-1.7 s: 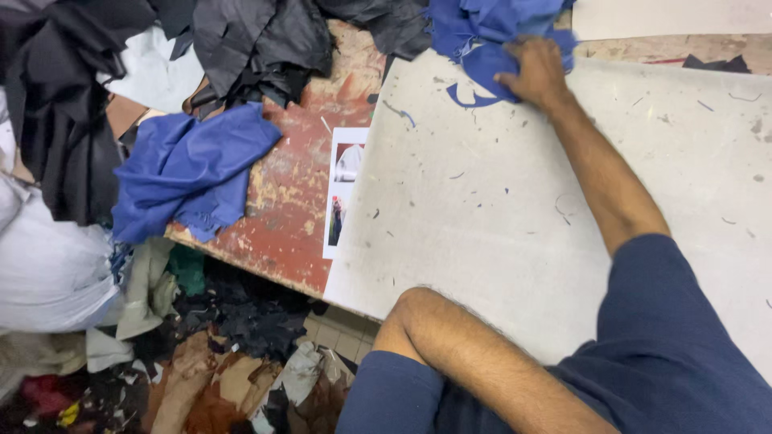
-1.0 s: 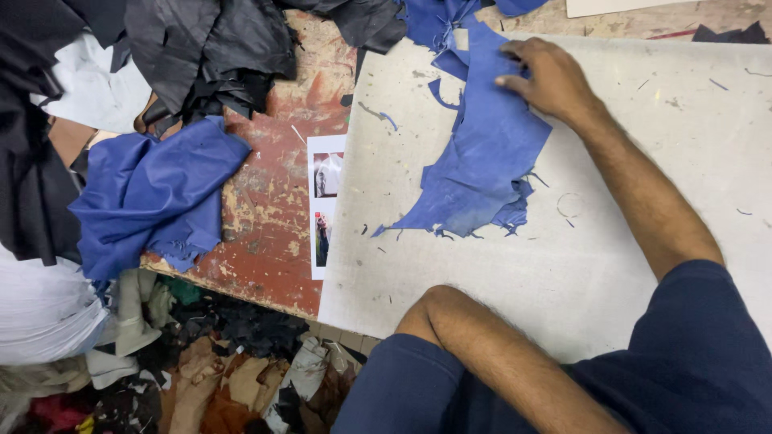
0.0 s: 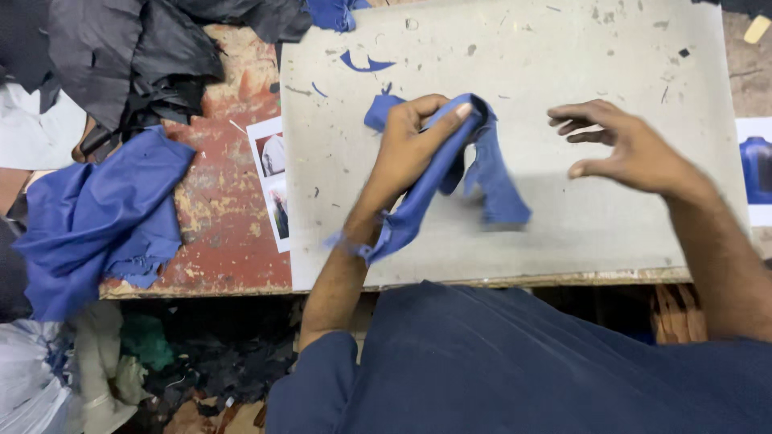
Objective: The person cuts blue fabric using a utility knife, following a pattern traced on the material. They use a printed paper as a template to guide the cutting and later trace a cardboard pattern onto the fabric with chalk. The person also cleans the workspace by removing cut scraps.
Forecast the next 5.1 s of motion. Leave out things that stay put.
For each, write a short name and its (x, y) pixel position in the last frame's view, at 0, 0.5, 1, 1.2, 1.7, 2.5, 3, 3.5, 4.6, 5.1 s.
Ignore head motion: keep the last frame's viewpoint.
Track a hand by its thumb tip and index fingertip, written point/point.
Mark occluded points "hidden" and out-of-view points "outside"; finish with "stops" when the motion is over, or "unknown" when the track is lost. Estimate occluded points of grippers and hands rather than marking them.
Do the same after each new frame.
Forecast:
large irregular blue leather piece: (449, 157) (510, 252) (567, 189) (571, 183) (563, 185) (558, 193) stops
left hand: (464, 118)/(467, 131) (510, 224)/(516, 198) (500, 135)/(508, 115) (555, 206)/(554, 178) (485, 169)/(465, 143) (535, 207)/(532, 166) (480, 164)/(474, 132) (484, 162)/(479, 131) (723, 225)/(731, 217) (712, 225)/(721, 214)
right hand: (565, 176)/(558, 116) (603, 280)/(601, 256) (662, 182)/(667, 183) (645, 203)/(658, 189) (665, 200)/(671, 191) (636, 255)/(645, 202) (540, 250)/(555, 195) (708, 261)/(675, 234) outside unknown

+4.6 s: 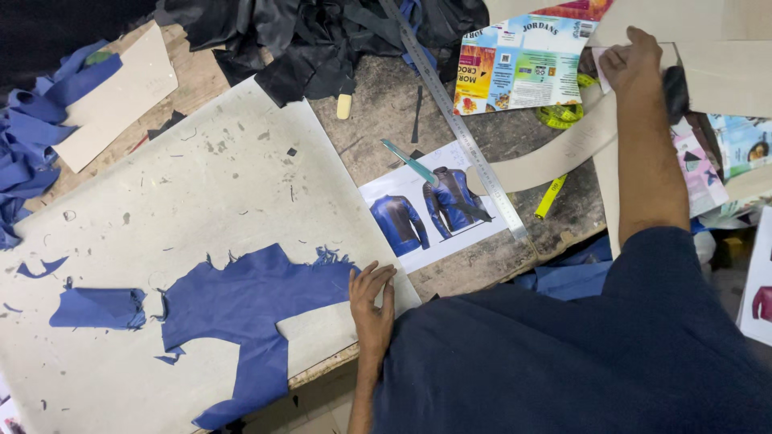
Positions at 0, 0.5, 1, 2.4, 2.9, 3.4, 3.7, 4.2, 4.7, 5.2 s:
pale yellow tailor's chalk: (344, 106) (344, 106) (344, 106) hidden hidden (308, 264) (313, 262) (289, 258) (258, 257) (228, 261)
left hand: (389, 282)/(393, 271) (388, 281)/(390, 268) (370, 264)/(325, 245) (339, 303)/(312, 269) (341, 303)/(318, 273) (340, 303)/(321, 276) stops

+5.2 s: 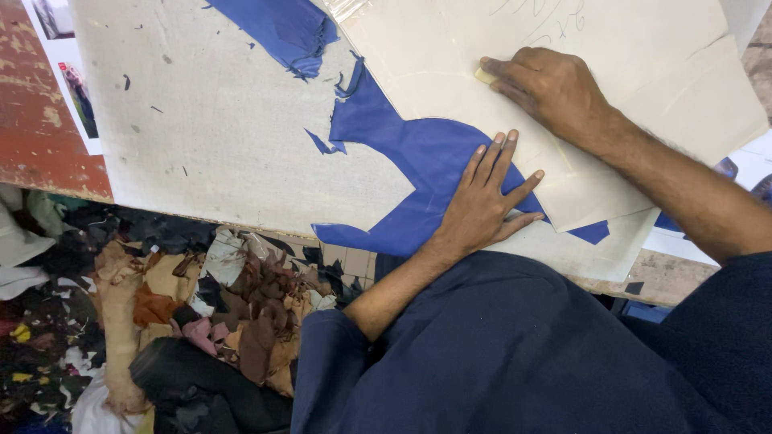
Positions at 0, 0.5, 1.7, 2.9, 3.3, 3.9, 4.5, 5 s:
cardboard pattern with red printed side: (555, 78) (555, 78) (555, 78) (552, 43) (555, 58) (556, 80) stops
pale yellow tailor's chalk: (486, 75) (438, 68) (416, 119) outside outside (688, 181) (595, 166) (556, 178)
left hand: (542, 219)/(541, 174) (545, 220)/(546, 174) (411, 113)/(399, 95) (406, 59)/(349, 13) (405, 59)/(358, 4) (562, 174)/(540, 107) (559, 177)/(532, 108) (557, 181)/(534, 112)
right hand: (498, 89)/(490, 62) (462, 76)/(442, 59) (427, 125)/(424, 98) (592, 219)/(637, 179) (592, 216)/(613, 177) (701, 167)/(707, 166) (601, 143)/(603, 144) (569, 155)/(563, 147)

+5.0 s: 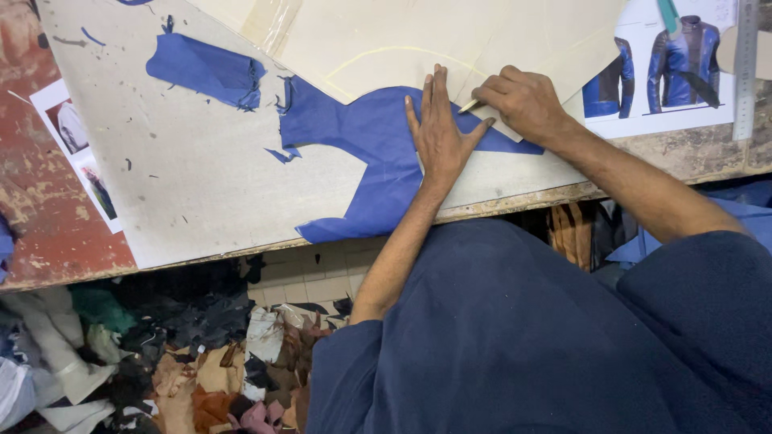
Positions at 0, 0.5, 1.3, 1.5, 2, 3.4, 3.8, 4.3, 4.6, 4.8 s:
cardboard pattern with red printed side: (434, 36) (434, 36) outside outside (430, 216) (375, 170) (365, 182) (374, 170) stops
pale yellow tailor's chalk: (468, 106) (612, 63) (655, 97) stops
left hand: (493, 123)/(441, 73) (409, 119)/(405, 76) (337, 79)/(331, 46) (296, 2)/outside (143, 283)/(131, 296) (346, 65)/(345, 50) (321, 83)/(322, 69) (331, 69)/(332, 55) (337, 84)/(341, 68) (357, 93)/(360, 75)
right hand: (490, 97)/(481, 92) (632, 76)/(628, 69) (543, 36)/(540, 38) outside (675, 183)/(691, 168) (543, 188)/(562, 159) (533, 189)/(551, 161) (545, 166)/(561, 139) (523, 177)/(535, 150) (500, 180)/(534, 149)

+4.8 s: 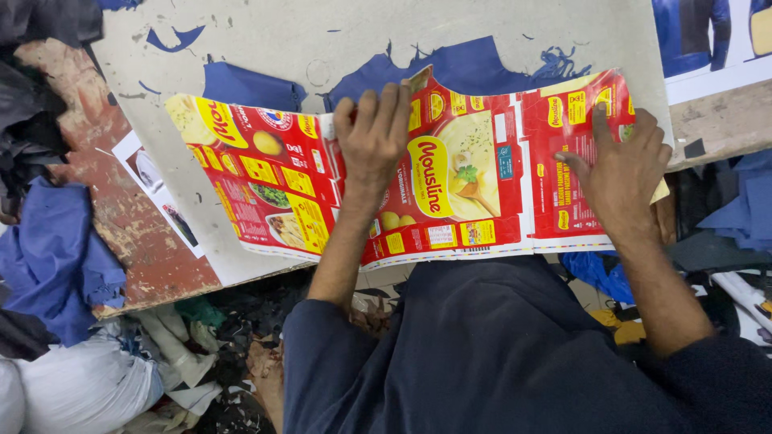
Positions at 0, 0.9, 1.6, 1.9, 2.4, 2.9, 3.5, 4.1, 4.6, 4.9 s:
cardboard pattern with red printed side: (425, 172) (474, 229) (461, 224) (448, 200) (393, 174) (401, 175) (398, 171) stops
left hand: (398, 99)/(399, 81) (570, 280)/(571, 246) (534, 256)/(536, 225) (500, 226)/(496, 201) (329, 88)/(324, 69) (338, 90)/(333, 75) (337, 82)/(336, 67) (334, 82)/(337, 69) (334, 84)/(340, 69) (358, 84)/(341, 68)
right hand: (563, 157)/(602, 118) (560, 160)/(604, 117) (557, 157)/(602, 115) (571, 150)/(609, 111) (581, 138)/(591, 107) (591, 132)/(603, 105) (575, 146)/(594, 112) (560, 173)/(561, 133) (610, 127)/(597, 115) (599, 100)/(611, 82)

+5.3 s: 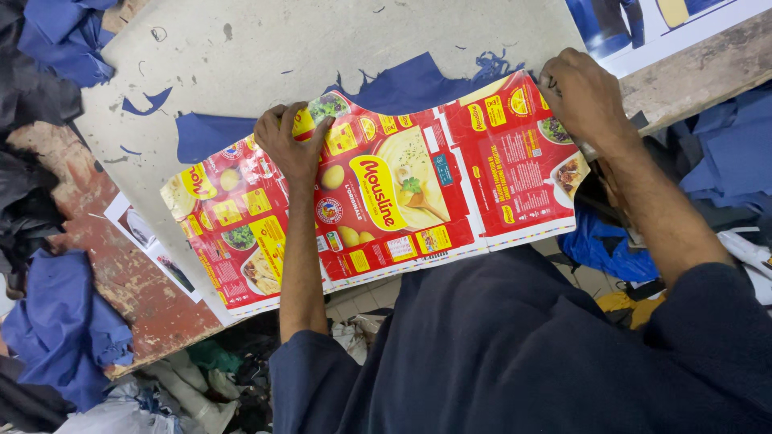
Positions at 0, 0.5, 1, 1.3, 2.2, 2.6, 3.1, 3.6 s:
left hand: (330, 120)/(303, 107) (331, 121)/(303, 108) (330, 120)/(303, 108) (329, 119)/(302, 108) (329, 113)/(318, 98) (406, 140)/(332, 93) (415, 141)/(328, 86) (414, 140)/(327, 94)
right hand: (541, 88)/(551, 81) (537, 74)/(544, 66) (531, 109)/(535, 82) (530, 98)/(524, 82) (529, 101)/(517, 80) (524, 101)/(514, 77) (665, 12)/outside (648, 13)/outside

